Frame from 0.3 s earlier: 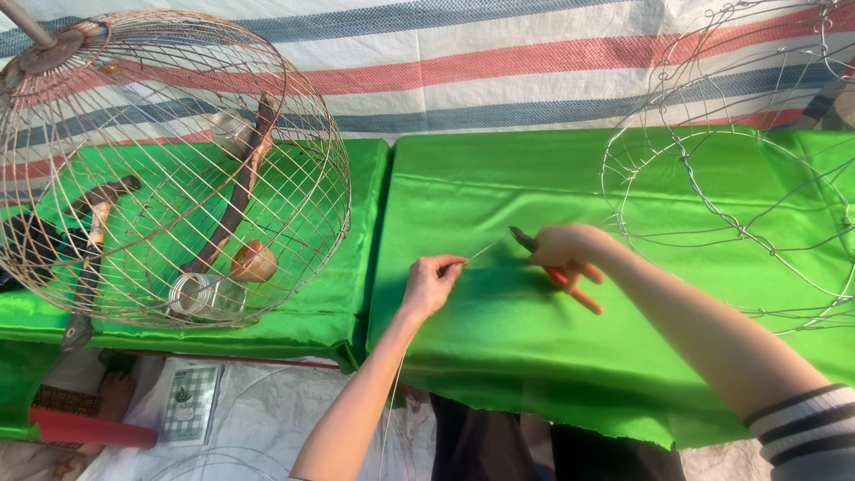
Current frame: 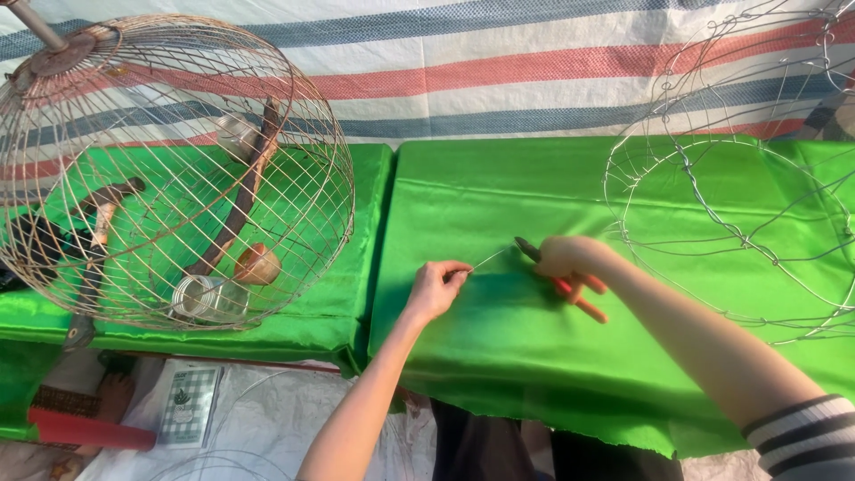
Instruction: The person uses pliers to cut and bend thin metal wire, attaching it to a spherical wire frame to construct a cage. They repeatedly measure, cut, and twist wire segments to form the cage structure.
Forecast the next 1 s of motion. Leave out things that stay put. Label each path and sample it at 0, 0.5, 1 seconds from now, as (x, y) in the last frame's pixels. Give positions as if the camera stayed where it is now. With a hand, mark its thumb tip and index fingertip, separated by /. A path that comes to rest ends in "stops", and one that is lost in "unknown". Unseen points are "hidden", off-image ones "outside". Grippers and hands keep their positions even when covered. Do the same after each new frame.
left hand: (463, 277)/(473, 273) (480, 271)/(483, 270) (475, 251)/(489, 249)
right hand: (537, 282)/(557, 290) (537, 273)/(547, 285) (534, 267)/(541, 274)

